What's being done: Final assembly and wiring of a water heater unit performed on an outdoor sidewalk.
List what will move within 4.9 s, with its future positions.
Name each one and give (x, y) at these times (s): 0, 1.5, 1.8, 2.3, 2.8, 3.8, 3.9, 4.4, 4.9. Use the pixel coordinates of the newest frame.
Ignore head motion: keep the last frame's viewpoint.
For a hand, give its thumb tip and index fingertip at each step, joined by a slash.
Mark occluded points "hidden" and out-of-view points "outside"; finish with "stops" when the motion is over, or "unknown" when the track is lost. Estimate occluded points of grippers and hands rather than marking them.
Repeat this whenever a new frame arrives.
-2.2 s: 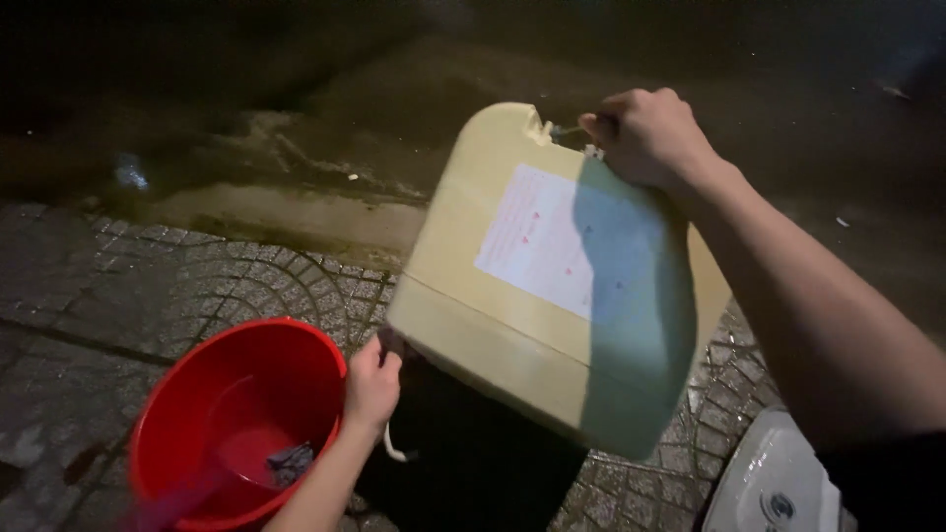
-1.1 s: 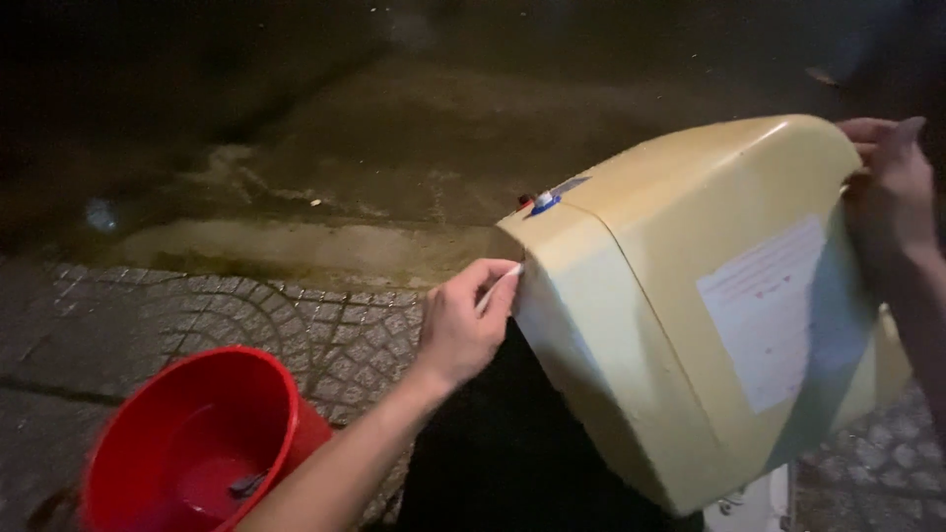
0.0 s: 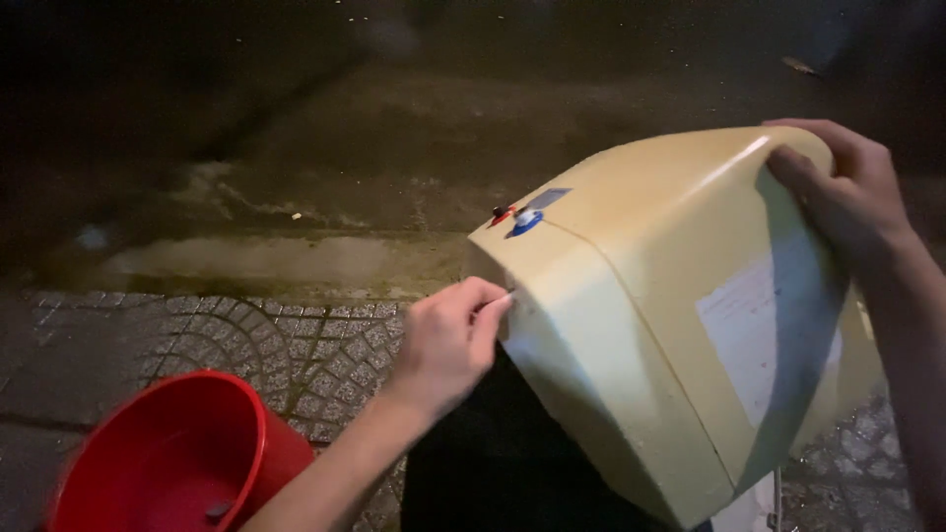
cream water heater: (673, 313) (623, 330) (614, 322) (609, 315) (603, 303) (604, 296) (610, 297) (628, 300) (624, 294)
white power cord with colored wires: (500, 303) (405, 335) (397, 338) (393, 338) (395, 321) (392, 316) (396, 317) (405, 314) (394, 305)
left hand: (503, 304)/(506, 311) (405, 344)/(407, 327) (395, 328)/(403, 319) (394, 336)/(405, 331) (390, 339)/(403, 305) (386, 328)/(400, 295) (389, 330)/(403, 296) (405, 318)/(409, 298) (388, 318)/(402, 294)
right hand: (773, 155)/(767, 136) (681, 179)/(689, 144) (730, 98)/(708, 188) (710, 104)/(704, 199) (685, 120)/(671, 162) (687, 129)/(691, 159) (696, 127)/(688, 149) (721, 133)/(710, 158) (713, 134)/(710, 162)

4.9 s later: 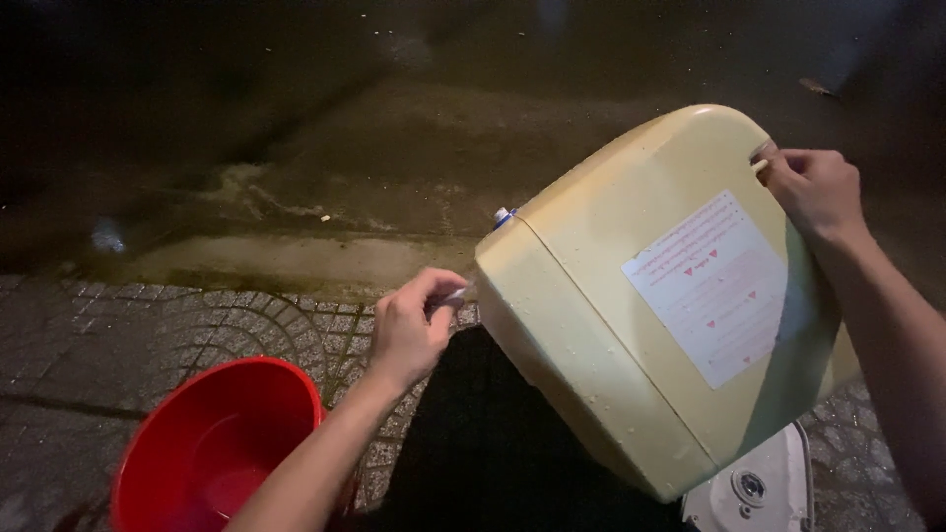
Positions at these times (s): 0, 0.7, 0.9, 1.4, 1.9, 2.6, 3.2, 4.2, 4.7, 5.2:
cream water heater: (665, 296) (659, 303) (643, 301) (597, 303) (560, 355) (545, 337) (521, 358) (525, 359) (528, 355) (547, 340)
white power cord with colored wires: (455, 296) (462, 302) (446, 297) hidden hidden hidden hidden (498, 418) (482, 411) (515, 384)
left hand: (448, 308)/(463, 286) (463, 308)/(457, 298) (451, 301)/(446, 293) (410, 324)/(422, 293) outside outside (382, 466)/(359, 469) (486, 419)/(488, 411) (378, 359)/(383, 331) (401, 357)/(414, 331)
right hand: (759, 144)/(754, 170) (763, 149)/(757, 196) (739, 147)/(733, 190) (657, 152)/(655, 188) (483, 369)/(517, 382) (500, 400)/(510, 391) (526, 427)/(505, 399) (523, 436)/(512, 427) (507, 422)/(493, 414) (526, 402)/(512, 389)

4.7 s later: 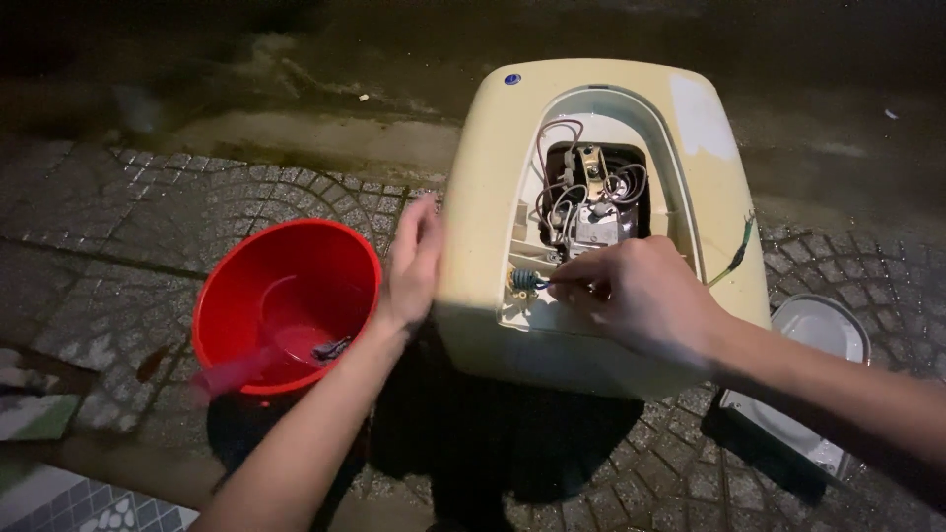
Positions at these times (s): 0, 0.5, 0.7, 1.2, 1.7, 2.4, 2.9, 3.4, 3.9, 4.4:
cream water heater: (600, 229) (619, 217) (622, 217) (613, 234) (604, 257) stops
white power cord with colored wires: (547, 282) (586, 256) (598, 265) (586, 289) (601, 311) stops
left hand: (441, 218)/(441, 196) (468, 214)/(475, 197) (472, 221)/(462, 216) (470, 245)/(456, 233) (501, 163)/(481, 125) (568, 146)/(562, 127) (538, 149)/(531, 122) (536, 144)/(535, 120) (541, 142)/(538, 119) (547, 151)/(555, 129)
right hand: (574, 294)/(557, 286) (598, 274)/(582, 261) (615, 277)/(597, 272) (613, 298)/(594, 304) (742, 170)/(713, 143) (767, 131)/(750, 114) (696, 88)/(680, 67) (672, 102)/(688, 72) (631, 216)/(613, 187) (642, 215)/(617, 184)

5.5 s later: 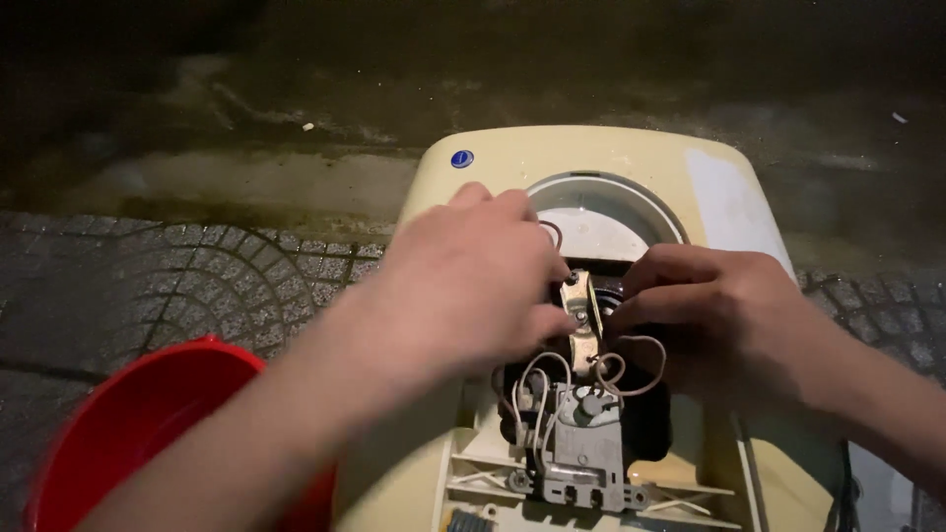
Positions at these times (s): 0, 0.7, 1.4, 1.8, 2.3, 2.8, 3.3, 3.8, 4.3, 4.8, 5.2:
small black cable clamp: hidden hidden hidden hidden hidden (690, 269) (702, 325) (641, 444) outside outside outside
left hand: (578, 335)/(564, 281) (589, 336)/(612, 304) (601, 348)/(573, 335) (602, 441)/(576, 415) (622, 413)/(576, 391) (584, 434)/(585, 407) (543, 441)/(552, 430) (541, 416)/(572, 390) outside outside outside
right hand: (614, 348)/(611, 338) (687, 262)/(666, 237) (670, 239)/(668, 212) (670, 238)/(662, 225) (660, 231)/(650, 220) (687, 277)/(675, 256) (703, 342)/(690, 300) (667, 484)/(651, 423) outside outside outside

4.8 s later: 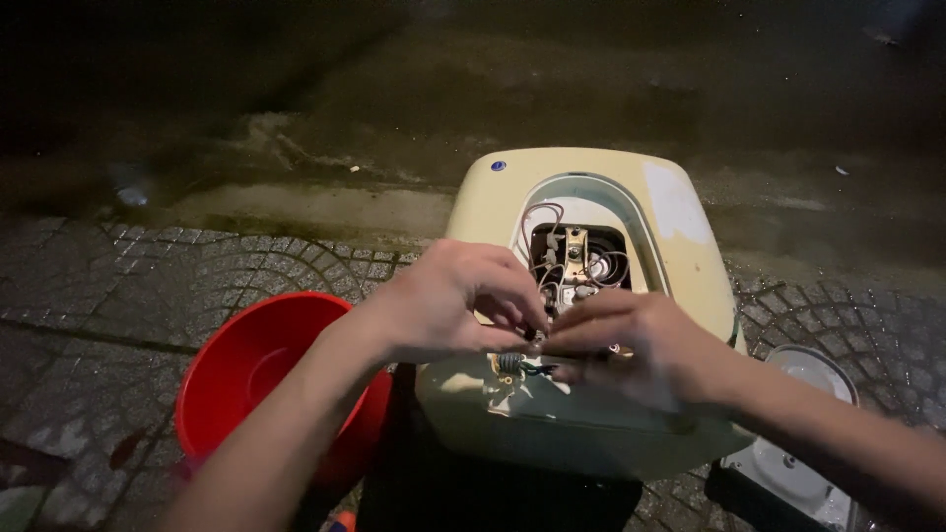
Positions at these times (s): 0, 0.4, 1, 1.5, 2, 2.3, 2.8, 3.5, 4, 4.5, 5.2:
small black cable clamp: (529, 331) (525, 341) (503, 335) (503, 341) (517, 347) hidden hidden hidden hidden hidden hidden
left hand: (529, 350)/(542, 324) (522, 361)/(537, 330) (506, 354)/(506, 321) (502, 361)/(503, 334) (525, 362)/(529, 342) (529, 370)/(535, 363) (526, 379)/(524, 380) (506, 363)/(512, 372) (536, 358)/(542, 356) (537, 364)/(545, 353) (524, 374)/(518, 370)
right hand: (558, 372)/(546, 354) (562, 401)/(562, 399) (548, 374)/(546, 378) (599, 385)/(590, 379) (579, 378)/(566, 372) (583, 375)/(569, 374) (578, 380)/(569, 377) (588, 387)/(582, 387) (583, 386)/(578, 384) (586, 379)/(585, 384) (585, 389)/(567, 370)

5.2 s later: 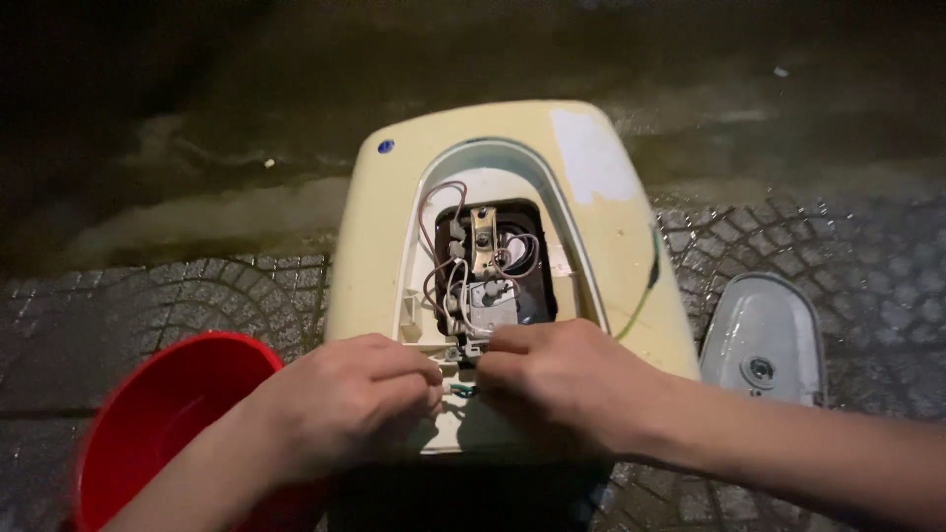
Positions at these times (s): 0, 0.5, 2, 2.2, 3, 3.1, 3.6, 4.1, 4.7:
orange and blue screwdriver: hidden hidden hidden outside (313, 253) (306, 262) (283, 245) (314, 252) (393, 229)
white power cord with colored wires: (461, 390) hidden (440, 388) (436, 388) (431, 391) stops
left hand: (431, 403)/(426, 398) (423, 455)/(424, 434) unknown
right hand: (512, 397)/(488, 380) (450, 408)/(447, 403) (449, 404)/(450, 407) (448, 417)/(436, 408) (467, 416)/(436, 401) (472, 417)/(436, 402) (435, 408)/(457, 419) (444, 402)/(434, 405) (439, 402)/(444, 412)

